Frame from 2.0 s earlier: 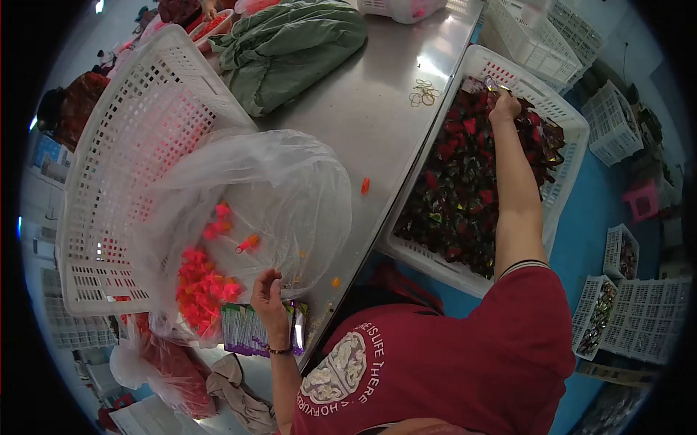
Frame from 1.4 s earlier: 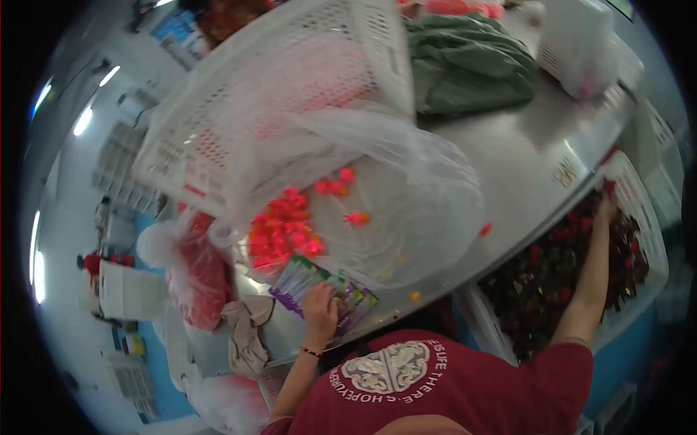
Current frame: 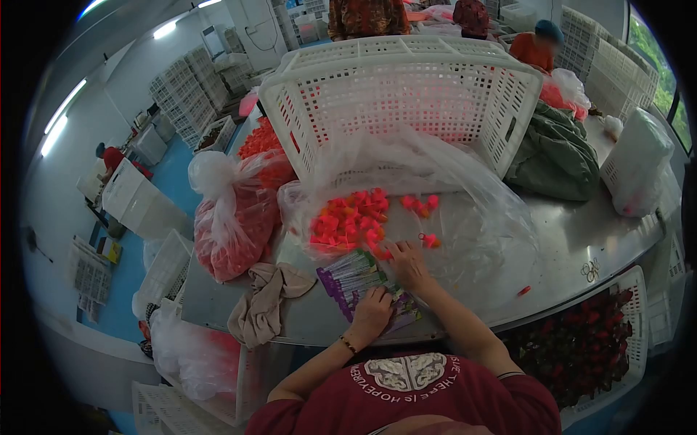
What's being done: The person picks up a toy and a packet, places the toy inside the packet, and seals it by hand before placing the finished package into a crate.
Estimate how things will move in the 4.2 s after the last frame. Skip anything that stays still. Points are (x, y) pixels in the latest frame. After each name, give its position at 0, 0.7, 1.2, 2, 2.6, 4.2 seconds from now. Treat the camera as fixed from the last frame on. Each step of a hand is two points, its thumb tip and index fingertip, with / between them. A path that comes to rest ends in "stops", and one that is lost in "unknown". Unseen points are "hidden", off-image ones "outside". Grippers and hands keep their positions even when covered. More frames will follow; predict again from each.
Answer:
pink and orange toy: (382, 252) (399, 266) (405, 265) (400, 273) (402, 278) (410, 293)
left hand: (391, 308)/(389, 298) (393, 304)/(395, 297) (393, 302)/(393, 296) (387, 289)/(387, 286) (388, 289)/(386, 286) (181, 278)/(186, 258)
right hand: (392, 258)/(387, 245) (400, 268)/(402, 259) (408, 263)/(413, 252) (413, 281)/(413, 279) (411, 287)/(413, 284) (422, 293)/(425, 290)

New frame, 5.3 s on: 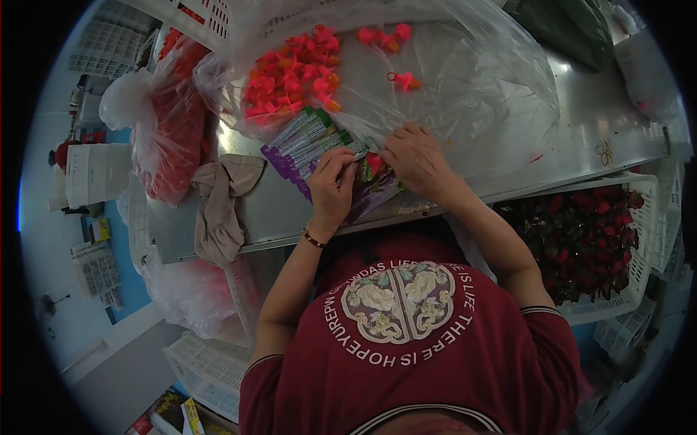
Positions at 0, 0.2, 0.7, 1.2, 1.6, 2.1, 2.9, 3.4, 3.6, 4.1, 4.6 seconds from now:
purple and green foil packet: (365, 177) (364, 177) (366, 174) (370, 162) (381, 179) (365, 153) (376, 297) (388, 125) (408, 134) (533, 170) (641, 223)
left hand: (351, 163)/(351, 159) (353, 161)/(353, 157) (358, 156)/(356, 152) (358, 144)/(355, 128) (371, 149)/(379, 149) (348, 128)/(350, 137) (294, 139)/(303, 138) (347, 138)/(343, 112) (396, 153)/(406, 137) (431, 162)/(432, 162) (432, 147)/(436, 144)
right hand: (386, 157)/(390, 152) (378, 161)/(384, 155) (378, 154)/(377, 149) (386, 147)/(379, 139) (390, 154)/(381, 147) (381, 151)/(385, 127) (400, 254)/(407, 265) (420, 110)/(410, 102) (439, 120)/(432, 111) (555, 168)/(550, 165) (646, 231)/(645, 230)

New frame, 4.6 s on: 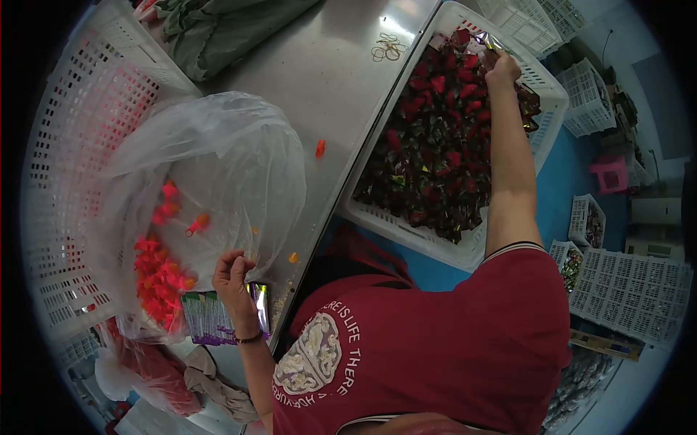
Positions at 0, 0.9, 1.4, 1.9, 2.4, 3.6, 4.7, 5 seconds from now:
purple and green foil packet: (486, 46) (455, 40) (472, 52) (377, 180) hidden (316, 257) stops
pink and orange toy: (199, 223) (199, 223) (199, 223) (199, 223) (199, 223) (223, 279) (225, 300) (227, 301)
left hand: (238, 258)/(239, 253) (233, 267)/(235, 262) (238, 268)/(240, 264) (237, 278)/(238, 273) (230, 314)/(220, 309) (218, 319)/(214, 318) stops
right hand: (496, 46)/(495, 45) (463, 40)/(465, 37) (480, 55)/(486, 51) (367, 210)/(369, 194) (332, 238)/(333, 225) (213, 280)/(209, 273) (224, 299)/(217, 298) (223, 300)/(217, 297)

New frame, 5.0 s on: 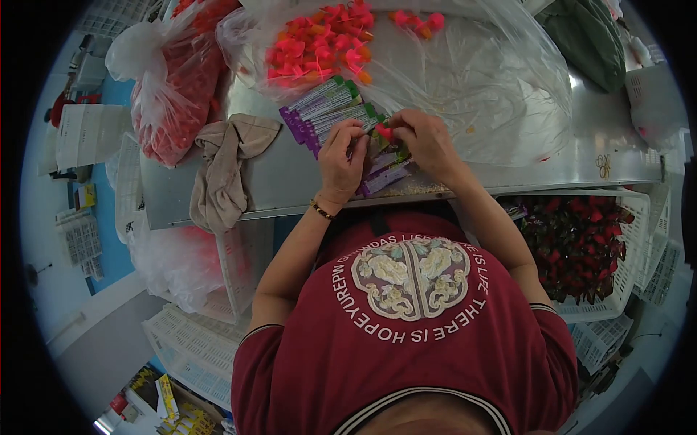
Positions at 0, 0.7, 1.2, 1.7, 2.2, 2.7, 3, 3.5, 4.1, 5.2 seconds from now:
purple and green foil packet: (375, 153) (382, 136) (379, 139) (380, 136) (406, 116) (413, 117) (407, 122) (405, 128) (420, 141) (426, 123)
left hand: (364, 137)/(360, 133) (374, 123)/(371, 116) (370, 119)/(374, 117) (374, 119)/(376, 111) (337, 107)/(350, 103) (421, 127)/(416, 102) (417, 141)/(421, 122) (410, 143)/(414, 122) (420, 155)/(422, 132) (414, 126)/(423, 122)
right hand: (397, 130)/(393, 121) (391, 131)/(387, 106) (402, 125)/(400, 103) (392, 121)/(394, 109) (446, 86)/(452, 84) (440, 105)/(446, 100) (435, 125)/(439, 105) (446, 117)/(441, 103) (446, 119)/(439, 105) (445, 116)/(441, 112)

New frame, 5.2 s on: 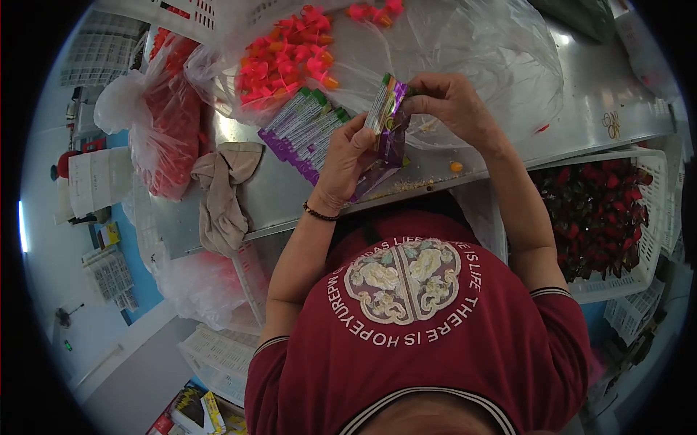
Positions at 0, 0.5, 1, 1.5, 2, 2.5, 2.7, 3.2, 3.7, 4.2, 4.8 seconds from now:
purple and green foil packet: (388, 120) (469, 82) (533, 214) (521, 213) (515, 210) (509, 212) (518, 215) (523, 188) hidden hidden hidden
pile of pink and orange toys: (285, 58) (285, 58) (285, 58) (285, 58) (285, 58) (285, 58) (285, 58) (285, 58) (285, 58) (313, 38) (360, 30)
large clear plastic bag: (381, 60) (381, 60) (381, 60) (381, 60) (381, 60) (381, 60) (381, 60) (381, 60) (381, 60) (381, 60) (406, 22)
fanned stack of purple and green packets: (321, 141) (321, 141) (321, 141) (321, 141) (321, 141) (321, 141) (321, 141) (321, 141) (321, 141) (328, 145) (338, 147)
left hand: (374, 127)/(387, 119) (387, 142)/(391, 140) (371, 129)/(377, 124) (345, 144)/(351, 136) (352, 150)/(358, 143) (349, 149)/(355, 144) (350, 149)/(356, 143) (332, 144)/(336, 135) (367, 163)/(348, 123) (360, 157)/(341, 119) outside
right hand: (406, 108)/(402, 104) (503, 79)/(493, 75) (542, 223)/(537, 214) (505, 217)/(504, 217) (498, 228)/(509, 213) (514, 207)/(510, 217) (523, 215)/(518, 221) (514, 199)/(514, 214) (305, 96)/(298, 83) (295, 68)/(295, 53) (337, 61)/(337, 43)

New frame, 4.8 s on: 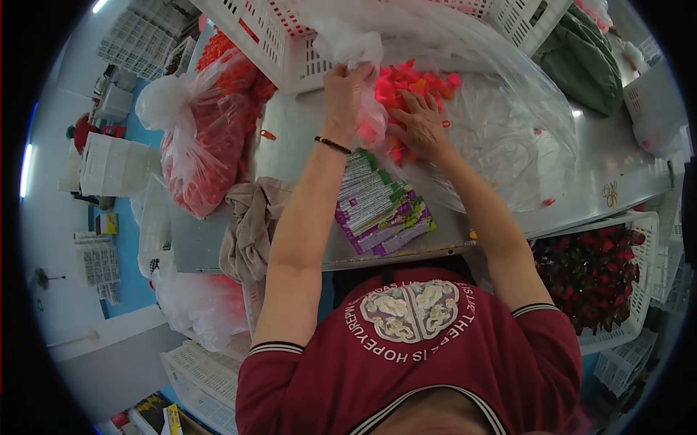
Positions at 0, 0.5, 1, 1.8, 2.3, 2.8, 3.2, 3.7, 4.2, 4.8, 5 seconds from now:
pink and orange toy: hidden hidden hidden (432, 151) (440, 150) (461, 179) (460, 191) (430, 179) (417, 185) (419, 190) (419, 192)
pile of pink and orange toys: (408, 100) (418, 101) (423, 97) (420, 107) stops
large clear plastic bag: (449, 100) (450, 107) (446, 100) (446, 125) stops
fanned stack of purple and green packets: (377, 204) (377, 204) (377, 204) (371, 201) (370, 197) (373, 190) stops
left hand: (368, 61)/(364, 56) (374, 113)/(355, 103) (335, 110)/(328, 99) (385, 212)/(385, 195) (392, 201)/(392, 196) (393, 200)/(392, 195) (396, 202)/(396, 197) (403, 199)/(402, 195) (399, 194)/(397, 190) stops
right hand: (389, 127)/(391, 110) (411, 131)/(415, 115) (410, 141)/(410, 125) (438, 160)/(438, 147) (440, 156)/(439, 131) (454, 179)/(465, 167) (461, 193)/(462, 181) (440, 188)/(440, 179) (431, 194)/(431, 182) (432, 201)/(432, 192) (434, 198)/(432, 192)

